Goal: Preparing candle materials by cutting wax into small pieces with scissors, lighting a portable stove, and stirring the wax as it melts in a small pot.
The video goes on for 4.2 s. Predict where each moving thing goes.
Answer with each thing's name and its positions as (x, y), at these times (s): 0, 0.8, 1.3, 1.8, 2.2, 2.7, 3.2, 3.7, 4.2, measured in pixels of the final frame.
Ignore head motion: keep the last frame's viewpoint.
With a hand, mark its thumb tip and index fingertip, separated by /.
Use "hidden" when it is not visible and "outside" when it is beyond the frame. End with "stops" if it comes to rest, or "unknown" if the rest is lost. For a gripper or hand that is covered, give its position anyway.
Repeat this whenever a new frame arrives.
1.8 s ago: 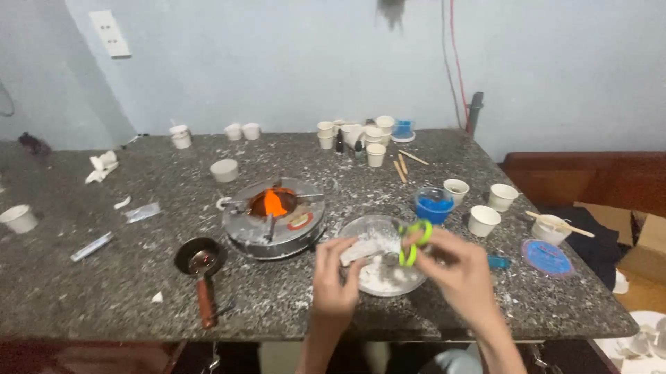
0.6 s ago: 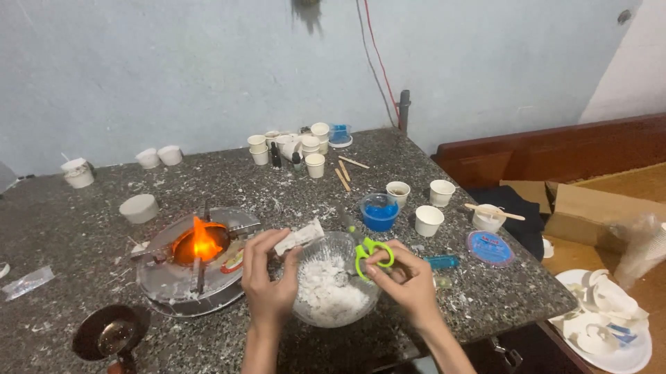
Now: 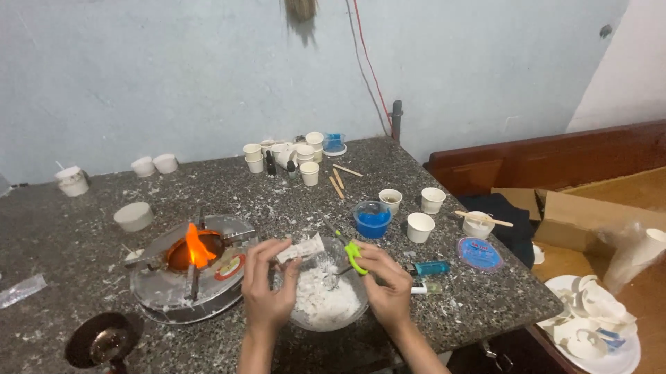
green-handled scissors: (350, 250) (362, 246) (364, 261) (359, 269) (345, 272) (341, 274) (340, 279) stops
white wax chunk: (301, 249) (306, 252) (306, 254) (304, 250) (297, 251) (290, 251) (286, 250) (285, 250) (279, 247)
left hand: (298, 260)/(290, 242) (302, 264)/(295, 247) (305, 265)/(294, 248) (308, 262)/(297, 243) (295, 257)/(284, 229) (280, 256)/(272, 224) (275, 253)/(271, 227) (278, 255)/(275, 232) (272, 252)/(268, 232)
right hand: (361, 269)/(353, 259) (362, 267)/(357, 258) (359, 272)/(368, 249) (361, 283)/(359, 253) (351, 291)/(345, 258) (348, 294)/(341, 263) (341, 301)/(337, 264) (344, 301)/(338, 265) (350, 297)/(337, 266)

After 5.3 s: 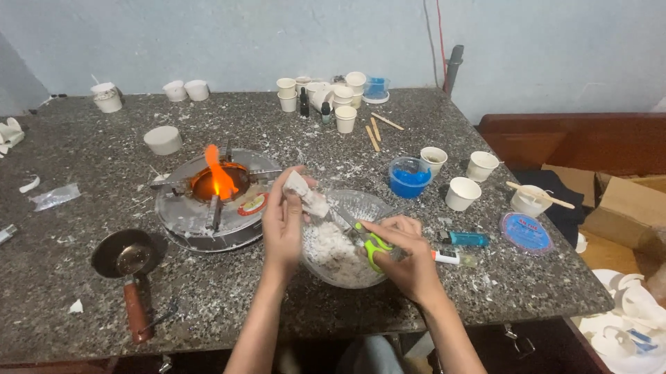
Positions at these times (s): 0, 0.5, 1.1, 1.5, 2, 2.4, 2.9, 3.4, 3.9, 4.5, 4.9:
green-handled scissors: (366, 237) (373, 234) (391, 231) (392, 225) (403, 223) (394, 227) (371, 235) (365, 236) stops
white wax chunk: (307, 195) (315, 195) (316, 200) (321, 207) (318, 200) (315, 199) (319, 196) (313, 199) (310, 204) stops
left hand: (291, 190)/(302, 168) (304, 197)/(300, 176) (321, 201)/(306, 171) (325, 205)/(323, 183) (341, 217)/(310, 175) (342, 215)/(307, 174) (356, 233)/(307, 167) (346, 227)/(305, 172) (344, 230)/(301, 178) (342, 224)/(295, 183) (346, 222)/(300, 184)
right hand: (373, 253)/(365, 226) (380, 250)/(372, 223) (390, 240)/(389, 212) (387, 240)/(393, 209) (387, 232)/(407, 199) (386, 234)/(398, 210) (370, 253)/(372, 221) (374, 256)/(367, 224) (375, 258)/(366, 228) (378, 263)/(366, 235) (371, 258)/(363, 231)

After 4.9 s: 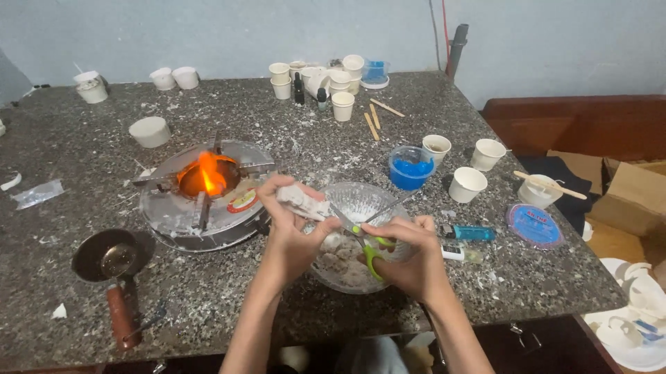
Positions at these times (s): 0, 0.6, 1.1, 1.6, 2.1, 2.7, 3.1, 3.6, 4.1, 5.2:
left hand: (343, 219)/(293, 179) (338, 217)/(291, 178) (349, 225)/(296, 181) (341, 222)/(296, 180) (340, 219)/(299, 183) (344, 221)/(300, 181) (350, 230)/(299, 185) (344, 225)/(299, 186) (336, 217)/(300, 186) (346, 227)/(299, 186)

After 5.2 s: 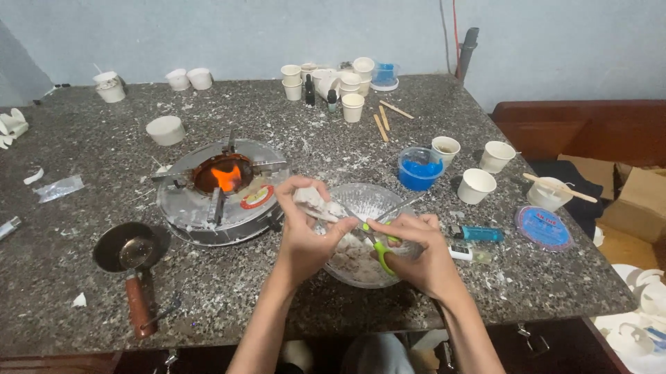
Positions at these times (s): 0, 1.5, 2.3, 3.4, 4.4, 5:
right hand: (384, 255)/(373, 227) (383, 259)/(368, 226) (384, 256)/(371, 228) (391, 250)/(378, 213) (385, 256)/(368, 223) (381, 255)/(368, 226)

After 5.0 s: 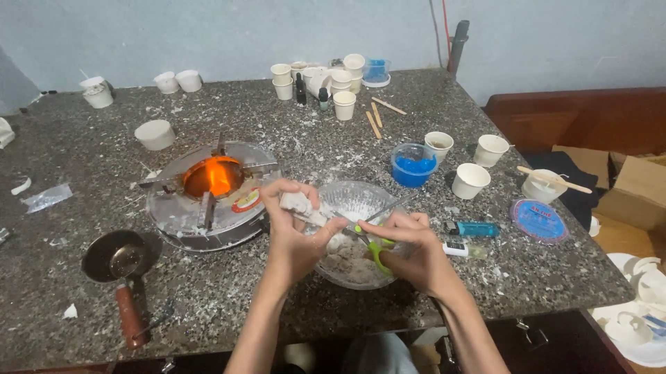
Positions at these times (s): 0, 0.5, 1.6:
green-handled scissors: (366, 238) (367, 235) (415, 225)
white wax chunk: (304, 208) (304, 209) (366, 225)
left hand: (346, 222)/(299, 190) (351, 222)/(299, 189) (380, 232)/(365, 207)
right hand: (375, 257)/(361, 228) (376, 254)/(362, 223) (432, 239)/(419, 211)

